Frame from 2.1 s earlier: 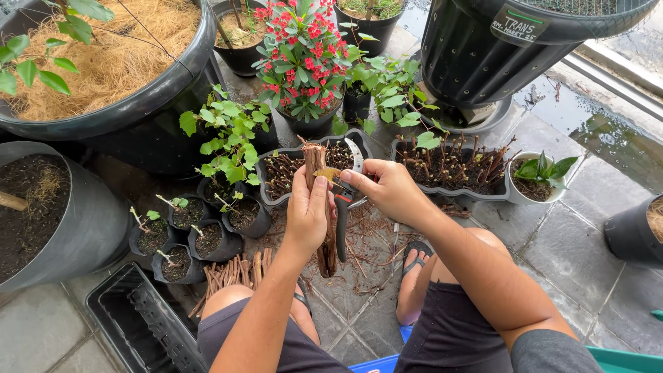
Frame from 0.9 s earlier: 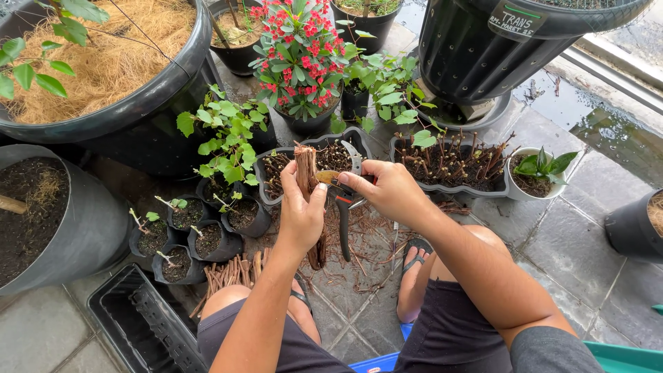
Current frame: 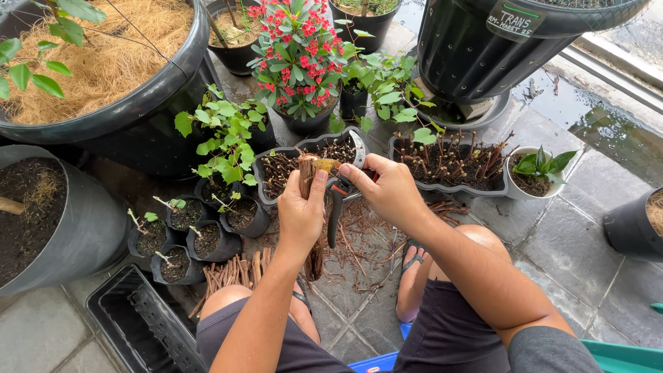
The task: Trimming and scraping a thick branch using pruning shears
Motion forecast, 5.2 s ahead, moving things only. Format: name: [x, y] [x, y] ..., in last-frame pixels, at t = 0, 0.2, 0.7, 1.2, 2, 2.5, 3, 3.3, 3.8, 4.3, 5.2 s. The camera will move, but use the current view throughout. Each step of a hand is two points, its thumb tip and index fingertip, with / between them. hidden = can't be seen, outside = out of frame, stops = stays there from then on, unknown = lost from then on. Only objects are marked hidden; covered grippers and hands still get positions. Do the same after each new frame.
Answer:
thick brown branch: [311, 212] [314, 213] [312, 216] [311, 210] [312, 194] [324, 200] [316, 195] [311, 197] [306, 193] [319, 197] [304, 188]
pruning shears: [343, 180] [346, 181] [346, 187] [347, 184] [346, 191] [370, 156] [357, 169] [346, 180] [347, 177] [364, 154] [353, 170]
left hand: [322, 171]/[322, 192] [308, 172]/[324, 185] [308, 188]/[304, 168] [298, 179]/[303, 160] [307, 179]/[300, 151] [320, 186]/[308, 152] [307, 177]/[302, 150] [301, 177]/[294, 150] [297, 174]/[288, 147] [314, 175]/[308, 148] [293, 166]/[292, 140]
right hand: [344, 168]/[358, 180] [344, 167]/[357, 179] [340, 179]/[357, 180] [341, 179]/[360, 179] [342, 182]/[358, 186] [357, 157]/[372, 153] [349, 173]/[362, 166] [341, 186]/[354, 179] [343, 183]/[356, 179] [353, 157]/[367, 148] [344, 172]/[355, 168]

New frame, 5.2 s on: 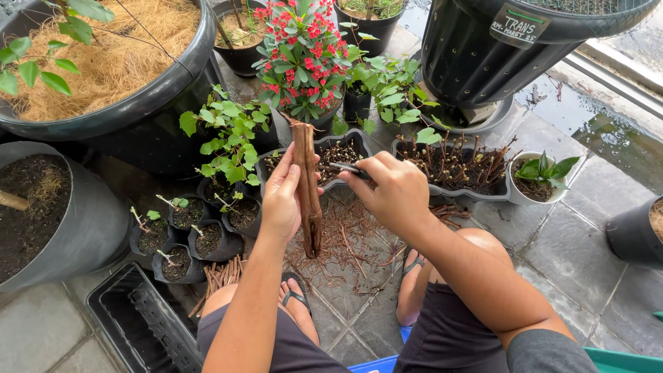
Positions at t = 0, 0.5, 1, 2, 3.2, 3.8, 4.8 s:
thick brown branch: [308, 190] [317, 192] [312, 189] [326, 202] [317, 210] [324, 214] [318, 200]
pruning shears: [357, 172] [379, 153] [349, 182] [346, 184] [343, 178] [343, 188] [343, 177]
left hand: [297, 167]/[297, 141] [324, 174]/[313, 150] [315, 169]/[300, 146] [324, 180]/[320, 153] [321, 168]/[322, 187] [314, 178]/[310, 152] [326, 167]/[333, 172]
right hand: [348, 174]/[360, 170] [362, 153]/[378, 148] [347, 183]/[356, 183] [348, 169]/[359, 187] [352, 164]/[360, 182] [348, 173]/[361, 191] [352, 165]/[360, 182]

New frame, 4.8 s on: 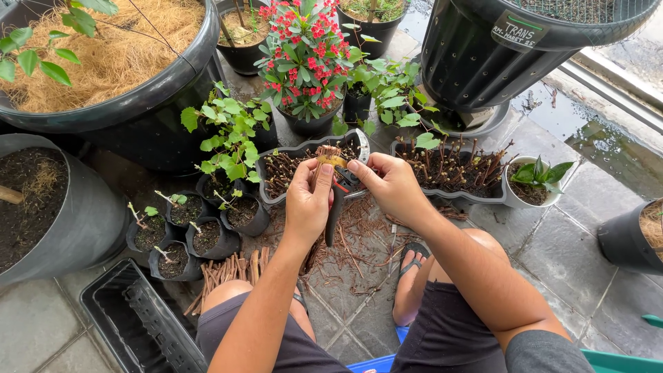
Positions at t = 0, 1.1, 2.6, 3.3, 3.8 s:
thick brown branch: [319, 197] [316, 192] [329, 224] [313, 211] [250, 180]
pruning shears: [344, 175] [377, 154] [364, 150] [350, 166] [353, 176]
left hand: [329, 165]/[335, 170] [334, 196]/[321, 182] [333, 177]/[341, 168] [298, 161]/[306, 153] [201, 149]/[206, 139]
right hand: [353, 163]/[361, 181] [387, 138]/[385, 156] [348, 169]/[351, 153] [343, 187]/[345, 188] [347, 204]/[351, 203]

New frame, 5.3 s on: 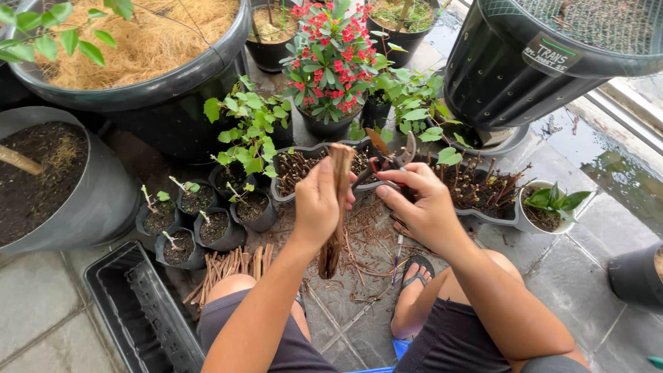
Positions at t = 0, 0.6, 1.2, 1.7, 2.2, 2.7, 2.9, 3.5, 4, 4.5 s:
thick brown branch: [337, 207] [362, 223] [372, 186] [370, 187] [370, 188] [408, 196] [413, 205] [379, 200] [325, 167] [303, 147]
pruning shears: [390, 164] [391, 156] [397, 150] [414, 155] [420, 157] [460, 139] [445, 134] [416, 133] [411, 136] [359, 200]
left hand: [326, 159]/[355, 169] [352, 180]/[368, 182] [343, 176]/[351, 186] [297, 182]/[292, 188] [272, 186]/[269, 189] [265, 202]/[264, 205] [299, 191]/[301, 184] [371, 191]/[394, 201] [316, 152]/[341, 170] [295, 140]/[315, 139]
right hand: [382, 189]/[380, 173] [388, 178]/[384, 169] [390, 175]/[391, 167] [389, 187]/[397, 170] [400, 195]/[410, 179] [451, 176]/[447, 163] [448, 164]/[434, 152] [420, 144]/[408, 143] [423, 147]/[442, 140] [368, 198]/[370, 194]

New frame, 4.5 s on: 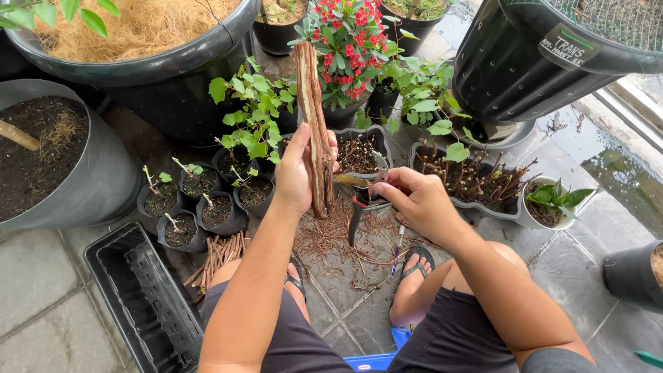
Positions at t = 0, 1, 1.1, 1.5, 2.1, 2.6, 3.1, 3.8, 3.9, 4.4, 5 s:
thick brown branch: [315, 133] [328, 142] [323, 140] [329, 141] [310, 132] [333, 140] [326, 137] [324, 138] [315, 132] [333, 138] [311, 131]
pruning shears: [369, 190] [375, 192] [374, 202] [385, 178] [358, 221] [378, 181] [376, 204] [362, 214] [351, 232] [380, 180] [359, 224]
left hand: [308, 125]/[328, 125] [321, 133]/[338, 128] [314, 130]/[334, 125] [321, 130]/[340, 133] [301, 121]/[317, 111] [325, 129]/[343, 131] [318, 129]/[332, 120] [322, 130]/[323, 112] [307, 124]/[311, 108] [328, 129]/[340, 119] [296, 122]/[318, 116]
right hand: [379, 188]/[381, 183] [376, 197]/[380, 192] [373, 207]/[377, 197] [383, 185]/[391, 177] [361, 224]/[361, 218] [378, 189]/[383, 179] [373, 208]/[375, 196] [365, 218]/[368, 214] [356, 233]/[361, 232] [379, 189]/[387, 180] [363, 216]/[366, 222]

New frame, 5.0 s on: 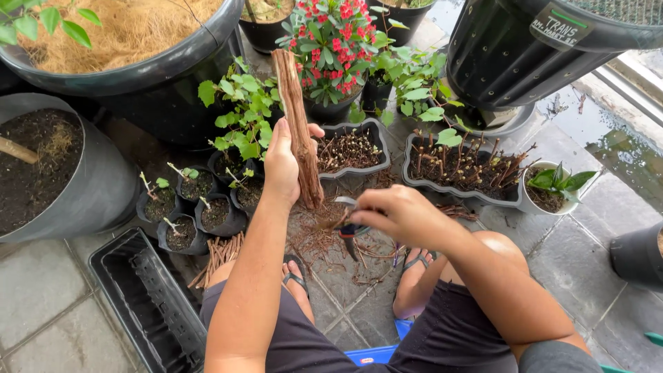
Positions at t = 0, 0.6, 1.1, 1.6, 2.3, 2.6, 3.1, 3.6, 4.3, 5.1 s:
thick brown branch: [299, 130] [304, 132] [312, 140] [307, 138] [318, 144] [324, 146] [319, 145] [321, 144] [335, 151] [353, 162]
pruning shears: [351, 221] [352, 216] [354, 203] [355, 211] [358, 202] [359, 188] [357, 199] [358, 203] [361, 185] [380, 157]
left hand: [283, 121]/[305, 114] [287, 118]/[307, 127] [298, 124]/[316, 127] [296, 125]/[307, 131] [306, 128]/[314, 132] [313, 129]/[321, 131] [305, 130]/[314, 133] [309, 130]/[321, 132] [323, 135]/[337, 132] [342, 147]/[360, 142]
right hand: [354, 213]/[357, 218] [353, 198]/[360, 216] [360, 182]/[364, 199] [358, 194]/[362, 206] [361, 184]/[364, 196] [369, 168]/[367, 180] [362, 180]/[363, 195] [359, 181]/[362, 197] [369, 164]/[368, 180] [393, 136]/[388, 152]

